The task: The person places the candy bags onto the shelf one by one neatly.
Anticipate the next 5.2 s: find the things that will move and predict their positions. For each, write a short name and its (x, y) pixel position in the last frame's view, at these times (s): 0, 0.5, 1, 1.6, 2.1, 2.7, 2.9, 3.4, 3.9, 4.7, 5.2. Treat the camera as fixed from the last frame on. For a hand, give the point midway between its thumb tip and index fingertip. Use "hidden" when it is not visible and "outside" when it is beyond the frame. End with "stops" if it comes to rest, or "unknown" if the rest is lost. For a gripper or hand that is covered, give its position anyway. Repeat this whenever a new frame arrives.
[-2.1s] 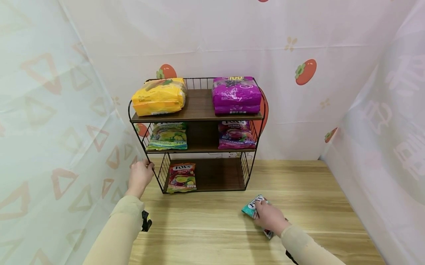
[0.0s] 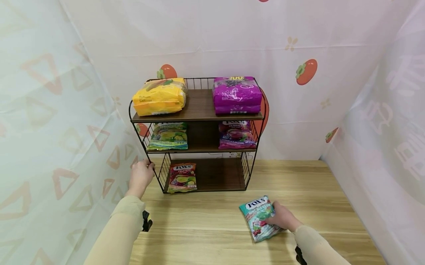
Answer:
teal Fox's candy bag: (260, 219) (257, 218) (251, 217) (244, 209) (240, 203) (237, 198) (236, 198) (234, 196) (233, 193) (230, 189) (231, 186)
right hand: (266, 217) (263, 213) (256, 211) (249, 203) (246, 198) (243, 194) (242, 194) stops

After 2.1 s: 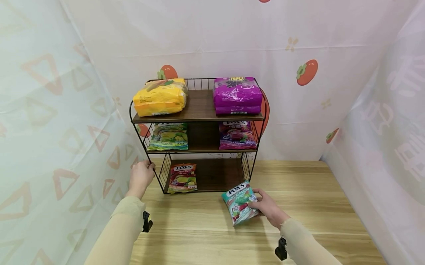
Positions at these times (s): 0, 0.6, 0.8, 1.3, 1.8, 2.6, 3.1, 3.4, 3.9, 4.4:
teal Fox's candy bag: (240, 203) (237, 198) (237, 198) (235, 197) (233, 193) (230, 190) (231, 187) (230, 187) (229, 180) (228, 179)
right hand: (247, 198) (243, 194) (242, 194) (241, 195) (241, 197) (239, 194) (240, 195) (237, 197) (239, 190) (236, 190)

